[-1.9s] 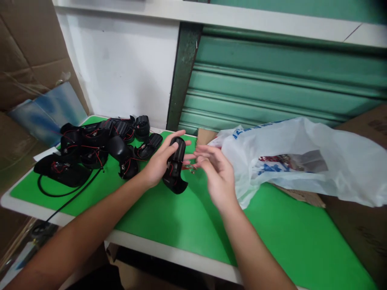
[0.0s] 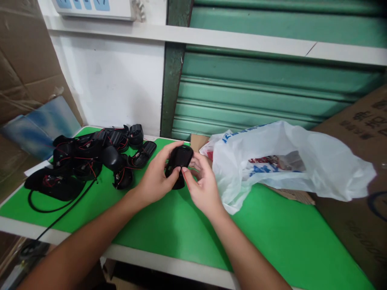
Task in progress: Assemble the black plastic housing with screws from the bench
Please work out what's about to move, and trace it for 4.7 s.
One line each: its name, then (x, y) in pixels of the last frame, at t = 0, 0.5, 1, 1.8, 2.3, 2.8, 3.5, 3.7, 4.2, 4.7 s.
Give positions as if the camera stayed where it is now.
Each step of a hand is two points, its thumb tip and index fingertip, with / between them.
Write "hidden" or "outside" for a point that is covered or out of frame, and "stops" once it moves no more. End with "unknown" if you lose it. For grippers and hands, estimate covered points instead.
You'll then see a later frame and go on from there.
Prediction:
left hand: (180, 168)/(184, 144) (179, 168)/(182, 145) (179, 168)/(182, 145) (175, 156)/(180, 144) (181, 161)/(180, 143) (178, 162)/(183, 150) (181, 161)/(185, 153) (182, 162)/(185, 152) (184, 162)/(187, 149) (186, 161)/(188, 148)

